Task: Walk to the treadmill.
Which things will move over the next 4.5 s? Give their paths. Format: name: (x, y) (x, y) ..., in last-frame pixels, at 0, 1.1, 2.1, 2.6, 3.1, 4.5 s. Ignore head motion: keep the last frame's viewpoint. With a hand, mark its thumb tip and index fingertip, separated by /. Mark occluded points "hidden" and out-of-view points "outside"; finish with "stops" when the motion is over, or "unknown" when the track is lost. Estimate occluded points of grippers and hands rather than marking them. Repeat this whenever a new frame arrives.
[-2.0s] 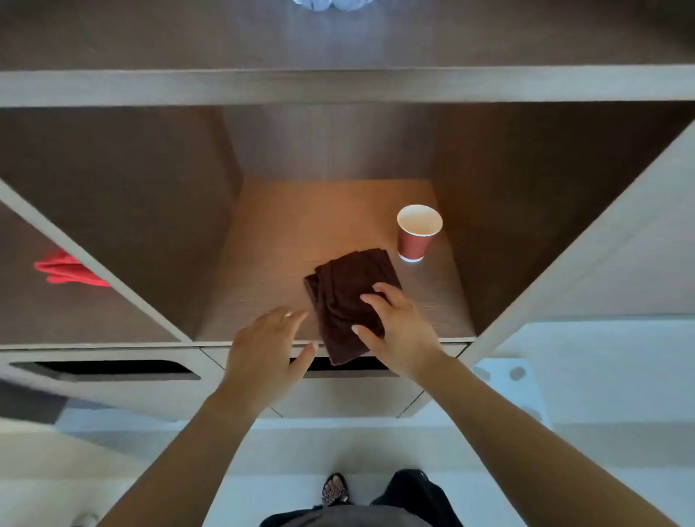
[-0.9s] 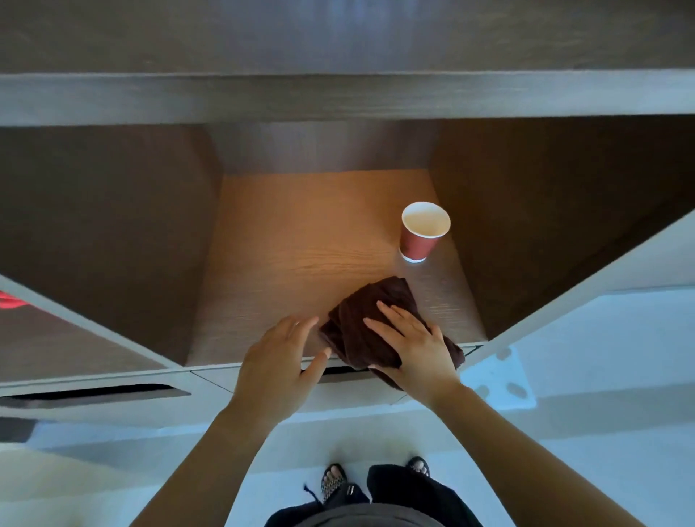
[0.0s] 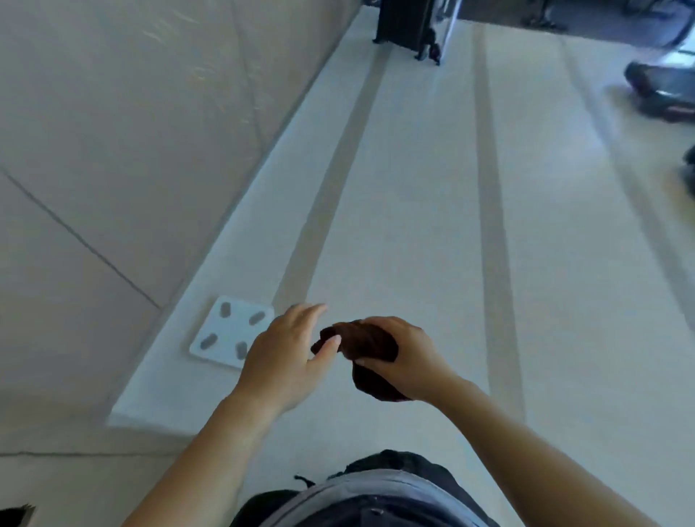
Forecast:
brown towel: (369, 352) (641, 195) outside outside outside outside
left hand: (337, 330)/(330, 297) (607, 167)/(599, 163) outside outside outside outside
right hand: (356, 360)/(357, 324) (636, 193)/(644, 185) outside outside outside outside

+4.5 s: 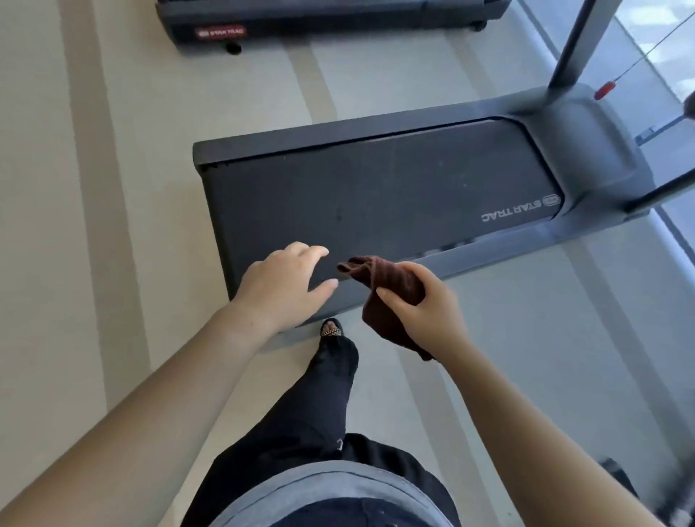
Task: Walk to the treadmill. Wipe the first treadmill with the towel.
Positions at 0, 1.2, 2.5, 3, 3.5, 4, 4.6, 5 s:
brown towel: (387, 299) (467, 201) (543, 174) (538, 187) (535, 181) (532, 175) (525, 162) (515, 145)
left hand: (335, 272)/(327, 242) (448, 201)/(437, 194) (512, 179)/(507, 171) (519, 185)/(514, 174) (513, 185)/(507, 173) (510, 173)/(505, 161) (502, 154)/(500, 144) (501, 152)/(498, 141)
right hand: (379, 288)/(384, 271) (464, 198)/(465, 193) (542, 172)/(543, 166) (532, 194)/(534, 182) (528, 186)/(529, 175) (526, 178)/(526, 167) (518, 160)/(521, 150) (509, 142)/(511, 132)

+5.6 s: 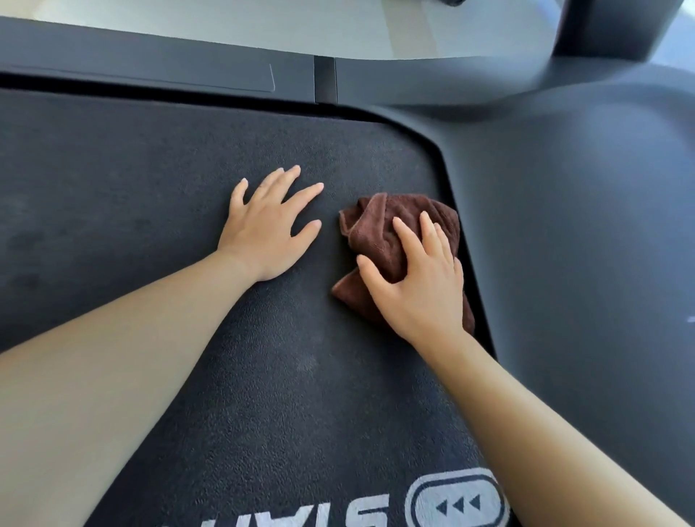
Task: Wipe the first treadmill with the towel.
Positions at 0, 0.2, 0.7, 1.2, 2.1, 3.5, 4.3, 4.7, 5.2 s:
brown towel: (402, 261) (398, 248) (395, 243) (368, 162) (348, 292) outside (288, 270) (294, 199) (300, 157)
left hand: (315, 219)/(318, 182) (316, 220)/(320, 182) (309, 212)/(305, 173) (292, 198)/(287, 158) (237, 301)/(243, 252) (171, 368)/(194, 316) (195, 231)/(194, 187) (207, 195)/(194, 151) (204, 195)/(195, 153)
right hand: (362, 254)/(395, 215) (359, 221)/(389, 192) (361, 233)/(378, 200) (333, 145)/(350, 118) (315, 279)/(324, 252) outside/(214, 479) (241, 247)/(267, 205) (253, 176)/(275, 145) (262, 135)/(282, 110)

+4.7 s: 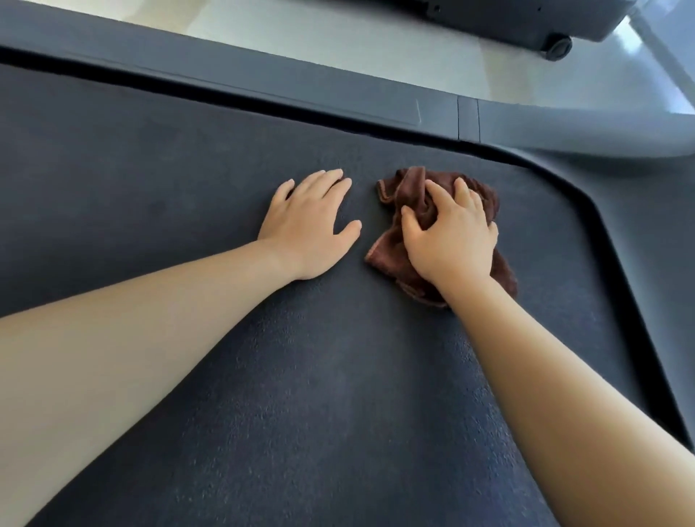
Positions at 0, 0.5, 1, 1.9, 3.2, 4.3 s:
brown towel: (440, 234) (443, 191) (426, 307) outside (329, 299) (337, 217)
left hand: (357, 218)/(347, 173) (353, 218)/(348, 175) (324, 253)/(329, 213) (191, 445)/(210, 366) (258, 214)/(266, 173) (245, 189)/(247, 154)
right hand: (406, 205)/(427, 177) (413, 165)/(431, 143) (387, 289)/(409, 248) outside/(281, 482) (285, 269)/(321, 230) (300, 200)/(326, 170)

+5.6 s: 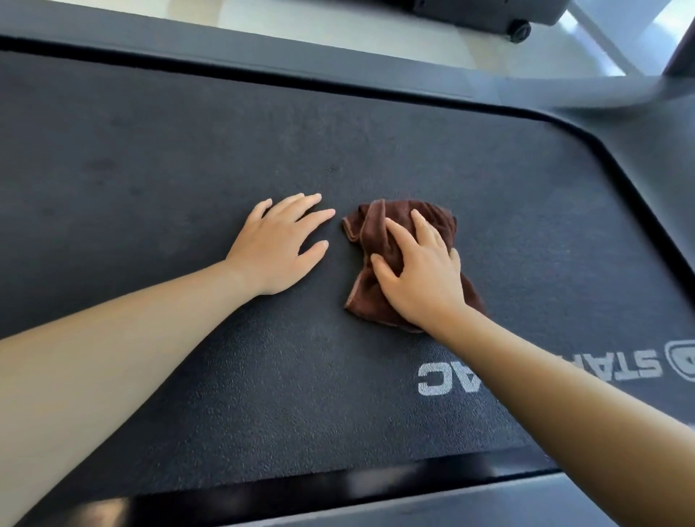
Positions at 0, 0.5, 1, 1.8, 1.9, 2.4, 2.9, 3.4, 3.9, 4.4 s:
brown towel: (408, 264) (403, 236) (410, 331) (397, 338) (391, 301) (379, 208) (375, 144) (376, 156) (354, 124) (355, 188)
left hand: (323, 240)/(330, 207) (324, 239)/(331, 209) (305, 294)/(314, 251) (301, 313)/(307, 263) (290, 306)/(296, 257) (316, 189)/(315, 155) (323, 158)/(319, 127) (317, 156)/(315, 128) (296, 145)/(299, 121) (277, 169)/(279, 144)
right hand: (374, 253)/(388, 215) (366, 216)/(367, 190) (373, 315)/(371, 280) (358, 320)/(359, 284) (354, 282)/(355, 251) (349, 185)/(352, 162) (346, 123)/(347, 107) (349, 142)/(347, 120) (326, 105)/(326, 89) (326, 175)/(322, 150)

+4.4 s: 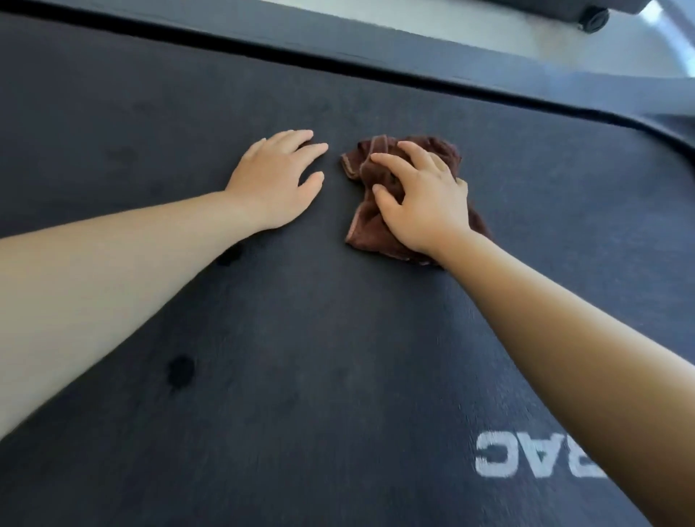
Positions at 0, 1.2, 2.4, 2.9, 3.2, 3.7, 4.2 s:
brown towel: (408, 201) (361, 454) (293, 287) (324, 164) (331, 113) (318, 167) (186, 394)
left hand: (319, 171)/(323, 141) (188, 451)/(220, 375) (203, 203)/(233, 173) (207, 203)/(237, 167) (209, 204)/(238, 165) (209, 201)/(234, 167) (6, 345)/(72, 279)
right hand: (376, 184)/(374, 153) (307, 455)/(297, 391) (256, 271)/(265, 234) (290, 135)/(301, 115) (299, 84)/(309, 67) (286, 145)/(294, 118) (137, 367)/(163, 310)

